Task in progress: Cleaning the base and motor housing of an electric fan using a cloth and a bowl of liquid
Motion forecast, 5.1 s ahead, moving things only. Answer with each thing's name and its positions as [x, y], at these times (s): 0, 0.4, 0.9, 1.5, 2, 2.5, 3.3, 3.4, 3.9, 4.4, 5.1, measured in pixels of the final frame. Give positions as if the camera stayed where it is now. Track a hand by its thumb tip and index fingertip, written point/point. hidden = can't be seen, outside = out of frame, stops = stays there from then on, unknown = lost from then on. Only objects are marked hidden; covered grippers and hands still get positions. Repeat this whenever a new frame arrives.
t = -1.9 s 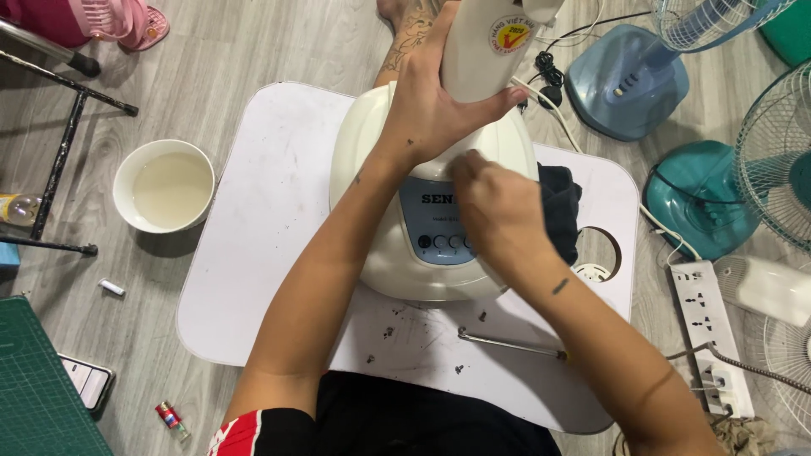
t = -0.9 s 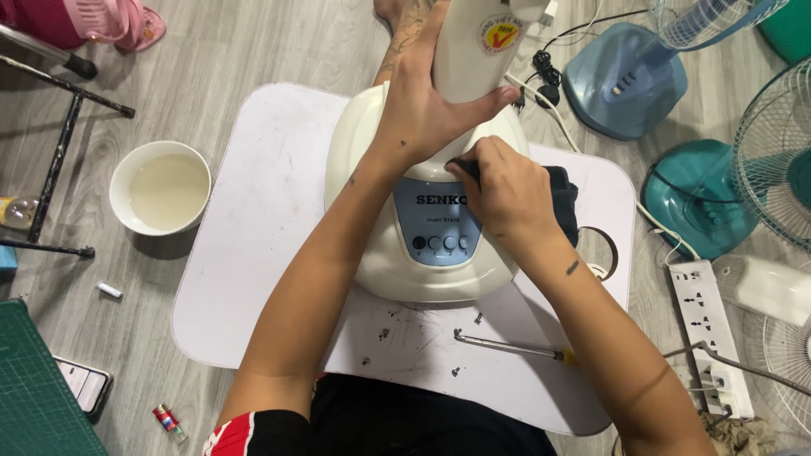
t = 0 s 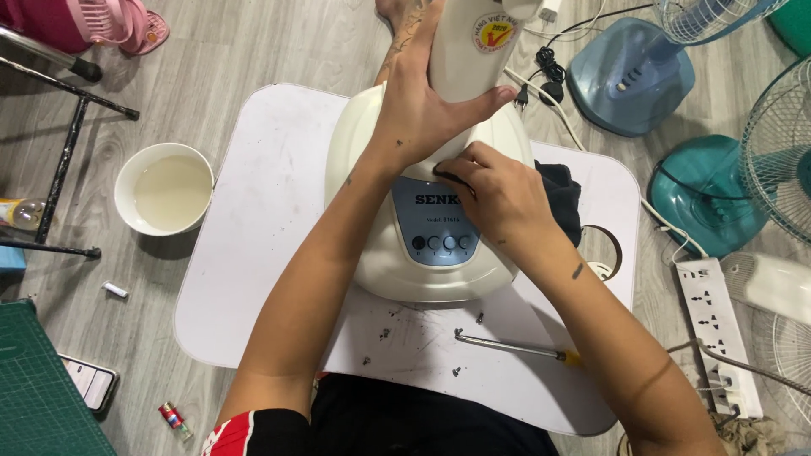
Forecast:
white Senko fan: [428, 167] [441, 163] [425, 168] [445, 165] [439, 146] [436, 147] [426, 150] [426, 152] [427, 154] [428, 153] [434, 150]
dark cleaning cloth: [559, 198] [573, 188] [552, 205] [538, 257] [538, 220] [536, 216] [551, 181] [519, 228] [517, 230] [556, 186] [510, 222]
left hand: [514, 97]/outside [513, 96]/[474, 2] [514, 99]/[469, 3] [514, 100]/[477, 5] [499, 79]/[479, 6] [504, 75]/[474, 11] [508, 75]/[473, 14] [510, 77]/[477, 15] [513, 77]/[480, 15] [511, 76]/[479, 16] [505, 78]/outside
right hand: [452, 184]/[444, 172] [473, 170]/[480, 160] [447, 177]/[442, 172] [495, 164]/[492, 156] [511, 159]/[508, 139] [504, 134]/[494, 119] [464, 173]/[457, 166] [489, 143]/[484, 134] [489, 143]/[480, 137] [468, 159]/[464, 152] [495, 174]/[489, 167]

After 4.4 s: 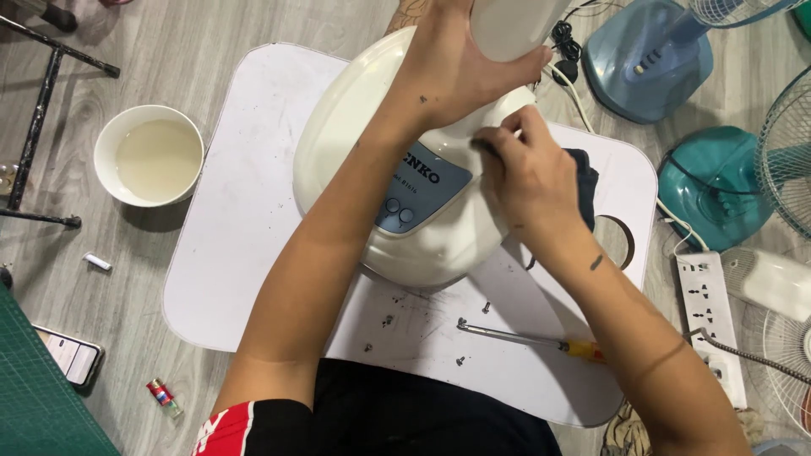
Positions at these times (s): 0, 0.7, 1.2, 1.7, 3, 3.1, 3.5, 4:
white Senko fan: [444, 137] [452, 134] [472, 113] [472, 113] [465, 127] [461, 132] stops
dark cleaning cloth: [580, 180] [531, 217] [691, 149] [689, 154] [522, 165] [522, 155] [525, 144] [531, 143]
left hand: [544, 55]/outside [538, 57]/outside [638, 166]/[653, 141] [645, 146]/[671, 132] [547, 93]/outside [546, 92]/outside [549, 90]/outside [547, 88]/outside
right hand: [486, 146]/[482, 138] [517, 164]/[512, 157] [731, 115]/outside [792, 134]/outside [458, 222]/[462, 201] [486, 203]/[487, 182] [505, 186]/[507, 171] [488, 184]/[483, 162]

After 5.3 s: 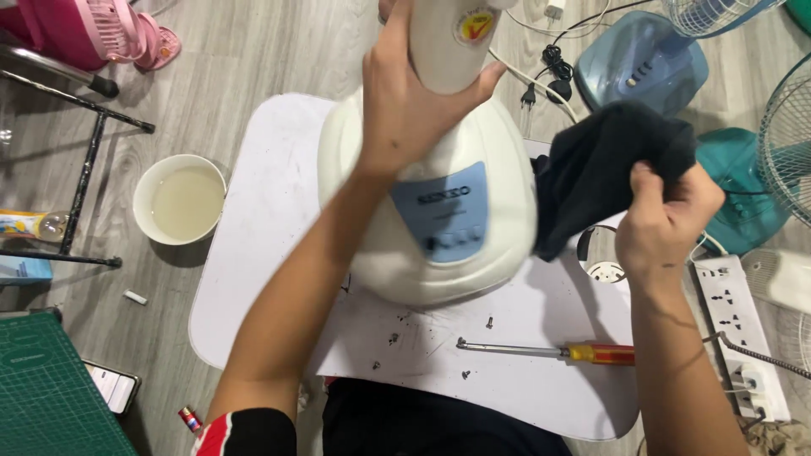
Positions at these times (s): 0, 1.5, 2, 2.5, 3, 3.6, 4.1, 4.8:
white Senko fan: [437, 158] [415, 133] [414, 134] [417, 138] [418, 135] [412, 137] [423, 129] [406, 126]
dark cleaning cloth: [602, 165] [498, 193] [497, 193] [517, 187] [514, 184] [503, 189] [612, 187] [487, 202]
left hand: [502, 70]/outside [475, 91]/[448, 8] [474, 91]/[446, 5] [478, 91]/[452, 7] [469, 93]/[447, 11] [467, 87]/[446, 7] [485, 104]/[400, 39] [447, 120]/[401, 45]
right hand: [644, 171]/[637, 172] [408, 197]/[407, 193] [400, 197]/[397, 197] [448, 197]/[447, 192] [450, 207]/[435, 189] [454, 245]/[427, 212] [639, 225]/[660, 177] [403, 235]/[393, 213]

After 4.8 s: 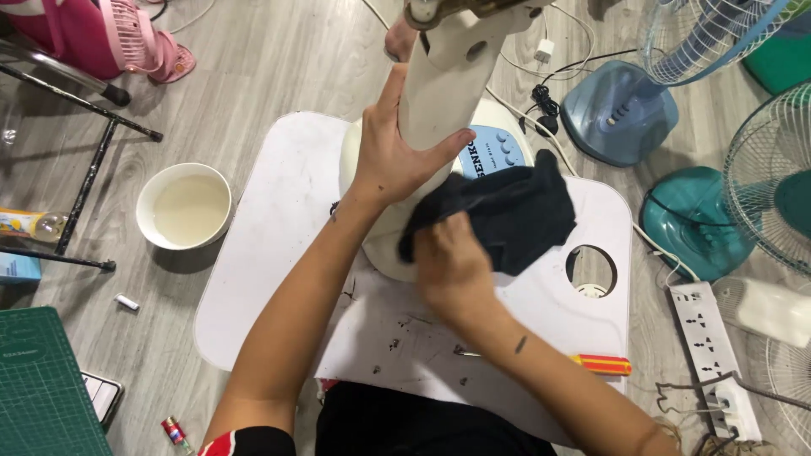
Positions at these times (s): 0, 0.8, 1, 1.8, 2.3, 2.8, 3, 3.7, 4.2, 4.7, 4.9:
white Senko fan: [437, 139] [463, 142] [459, 144] [456, 141] [453, 146] [457, 149] [457, 152] [449, 152] [463, 165] [463, 172] [464, 171]
dark cleaning cloth: [504, 213] [577, 203] [537, 201] [540, 196] [524, 218] [519, 222] [529, 216] [494, 237] [515, 233] [534, 219] [540, 210]
left hand: [474, 136]/[437, 69] [509, 136]/[449, 75] [497, 156]/[463, 62] [492, 152]/[471, 89] [494, 154]/[471, 92] [498, 151]/[471, 88] [489, 164]/[471, 86] [477, 168]/[461, 82] [512, 190]/[470, 92] [506, 201]/[462, 90] [508, 199]/[463, 94]
right hand: [424, 240]/[417, 220] [584, 228]/[672, 165] [495, 234]/[504, 171] [494, 204]/[505, 175] [454, 245]/[448, 234] [425, 256]/[423, 236] [461, 247]/[457, 225] [389, 254]/[376, 226] [519, 275]/[510, 248] [485, 256]/[486, 220] [495, 243]/[487, 207]

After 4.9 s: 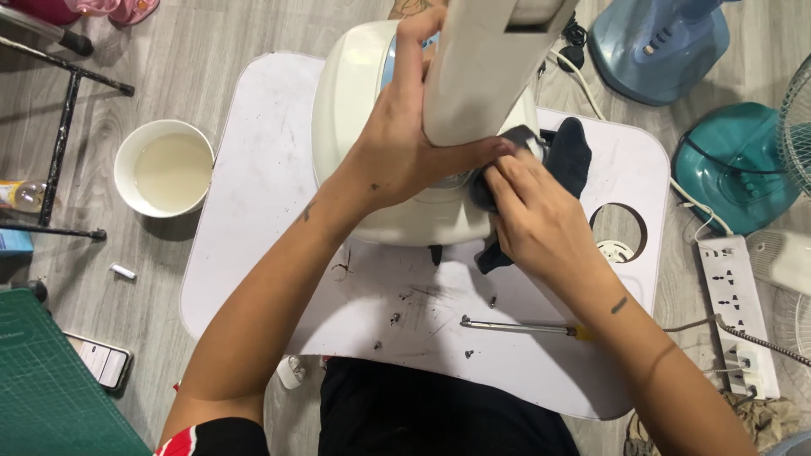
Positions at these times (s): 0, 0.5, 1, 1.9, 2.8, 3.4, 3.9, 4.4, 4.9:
white Senko fan: [456, 120] [453, 120] [453, 116] [453, 65] [439, 94] [457, 86] [455, 87] [443, 96] [459, 114]
dark cleaning cloth: [547, 165] [542, 171] [541, 179] [493, 120] [523, 179] [536, 166] [533, 163] [494, 158] [550, 100]
left hand: [510, 153]/[452, 14] [509, 157]/[452, 17] [502, 150]/[442, 13] [479, 159]/[459, 29] unknown
right hand: [494, 205]/[485, 163] [483, 207]/[480, 161] [508, 227]/[502, 190] [406, 173]/[431, 121] [395, 111]/[433, 64] [395, 90]/[457, 54] [405, 88]/[474, 40] [393, 140]/[475, 66] [532, 111]/[540, 72]

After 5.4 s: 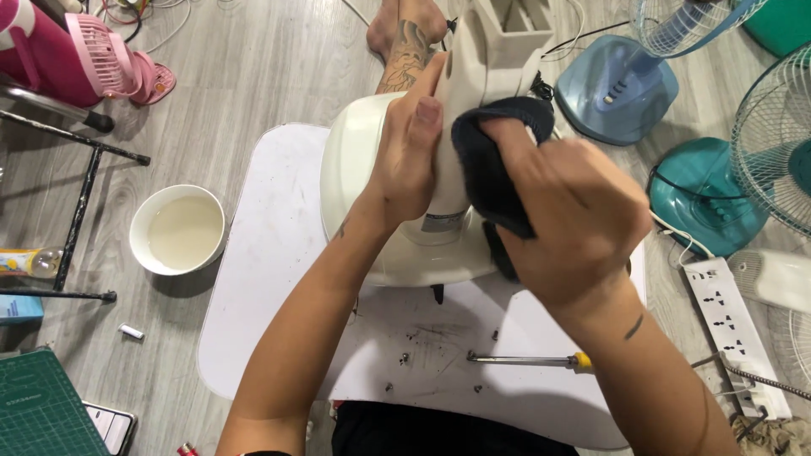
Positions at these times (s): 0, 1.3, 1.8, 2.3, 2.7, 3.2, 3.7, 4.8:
white Senko fan: [444, 171] [449, 173] [457, 139] stops
dark cleaning cloth: [492, 165] [545, 161] [569, 222] [563, 253] [538, 261] [539, 259] [542, 250] [525, 241]
left hand: [428, 101]/[470, 55] [426, 102]/[457, 43] [556, 191]/[574, 67] [534, 234]/[523, 201] [511, 227]/[517, 195] [465, 226]/[475, 217] [458, 228]/[469, 216] [380, 215]/[383, 193]
right hand: [492, 149]/[492, 123] [611, 93]/[617, 75] [604, 179]/[585, 146] [590, 197]/[579, 173] [519, 246]/[515, 209] [494, 264]/[497, 218] [508, 254]/[536, 236] [603, 217]/[598, 182]

